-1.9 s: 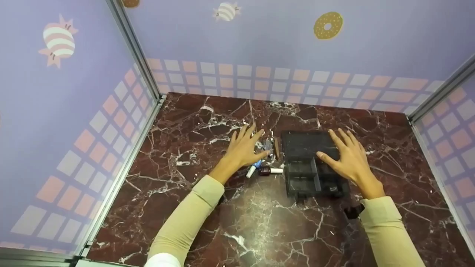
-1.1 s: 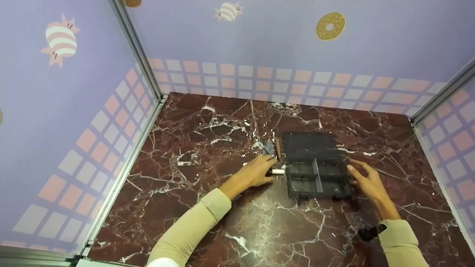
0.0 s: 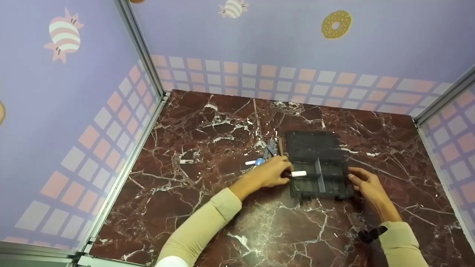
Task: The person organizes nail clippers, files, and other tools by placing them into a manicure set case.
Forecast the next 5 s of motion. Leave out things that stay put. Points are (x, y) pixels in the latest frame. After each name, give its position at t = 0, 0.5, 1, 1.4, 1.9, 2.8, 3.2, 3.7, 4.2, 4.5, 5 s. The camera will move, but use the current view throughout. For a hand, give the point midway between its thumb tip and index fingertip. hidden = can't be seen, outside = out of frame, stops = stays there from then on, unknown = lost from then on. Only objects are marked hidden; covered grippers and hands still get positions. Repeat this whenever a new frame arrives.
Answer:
dark red nail polish bottle with white cap: (295, 174) (314, 181) (309, 184) (305, 182) stops
blue nail polish bottle with white cap: (258, 164) (258, 164) (258, 164) (258, 164) (260, 164) (299, 171) (315, 184) (307, 188) stops
slim white manicure tool: (252, 162) (252, 162) (252, 162) (252, 162) (252, 162) (252, 162) (252, 162) (252, 162) (252, 162) (258, 161) (267, 161)
left hand: (287, 173) (306, 179) (303, 179) (275, 160) (260, 159) (299, 169) (316, 180) (298, 169) (254, 156) (247, 160) (262, 158)

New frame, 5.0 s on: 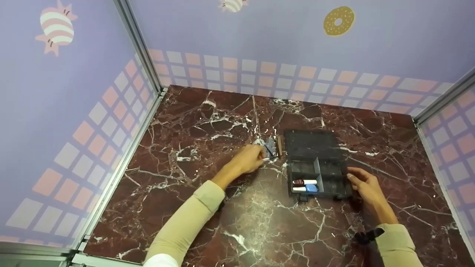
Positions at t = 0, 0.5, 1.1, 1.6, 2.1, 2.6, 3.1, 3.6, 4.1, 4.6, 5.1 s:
slim white manicure tool: (265, 159) (300, 162) (302, 169) stops
thin shiny metal tweezers: (268, 149) (268, 149) (268, 149) (268, 149) (270, 150) (270, 150) (272, 152) (276, 151) (307, 157) (328, 162) (334, 167)
left hand: (260, 156) (294, 158) (281, 148) (267, 144) (271, 146) (269, 148) (265, 150) (270, 149) (304, 155) (324, 160) (330, 165)

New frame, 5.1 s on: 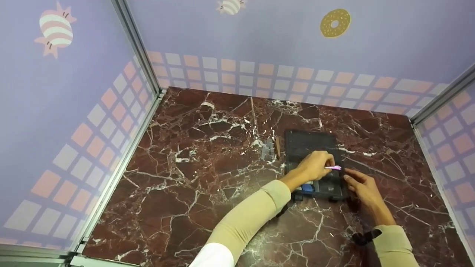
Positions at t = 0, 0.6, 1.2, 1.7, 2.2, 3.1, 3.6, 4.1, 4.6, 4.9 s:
brown nail file: (278, 147) (278, 147) (278, 147) (278, 147) (278, 148) (278, 153) (273, 152) (276, 149) (307, 158) (321, 162)
left hand: (329, 166) (325, 164) (290, 147) (272, 141) (275, 141) (270, 146) (263, 148) (267, 147) (298, 157) (310, 161)

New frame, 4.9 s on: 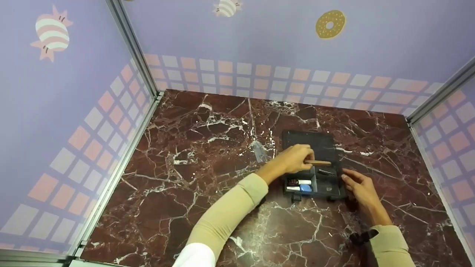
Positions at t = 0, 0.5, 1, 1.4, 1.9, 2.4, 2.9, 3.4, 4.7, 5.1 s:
brown nail file: (318, 162) (330, 164) (330, 167) (326, 170) stops
flat silver metal nail file: (259, 151) (259, 151) (259, 151) (259, 151) (259, 151) (259, 151) (261, 154) (260, 157) (312, 165) (330, 178)
left hand: (308, 161) (319, 162) (320, 162) (314, 159) (282, 148) (257, 147) (254, 150) (251, 154) (298, 162) (315, 173)

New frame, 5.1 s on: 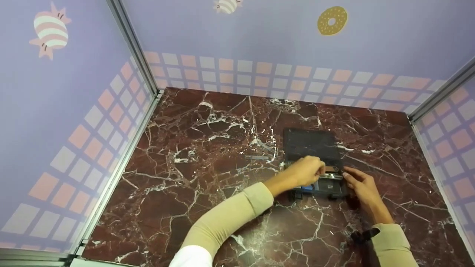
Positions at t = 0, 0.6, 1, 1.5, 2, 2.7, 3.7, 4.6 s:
flat gray metal manicure tool: (257, 157) (257, 157) (257, 157) (257, 157) (257, 157) (261, 157) (310, 165) (338, 181)
left hand: (316, 172) (321, 177) (317, 170) (280, 153) (260, 153) (255, 155) (299, 163) (329, 177)

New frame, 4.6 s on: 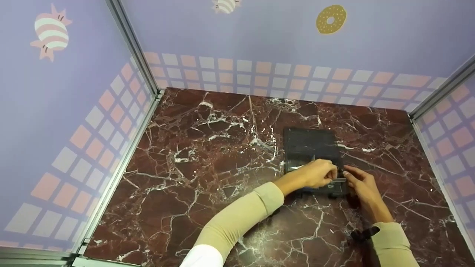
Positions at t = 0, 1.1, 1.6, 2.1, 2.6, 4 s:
flat gray metal manicure tool: (338, 180) (327, 184) (327, 184) (327, 184) (327, 184) hidden
small silver nail clipper: (265, 147) (265, 147) (265, 147) (266, 149) (270, 150) (340, 176)
left hand: (329, 176) (283, 143) (269, 144) (262, 147) (263, 147) (330, 172)

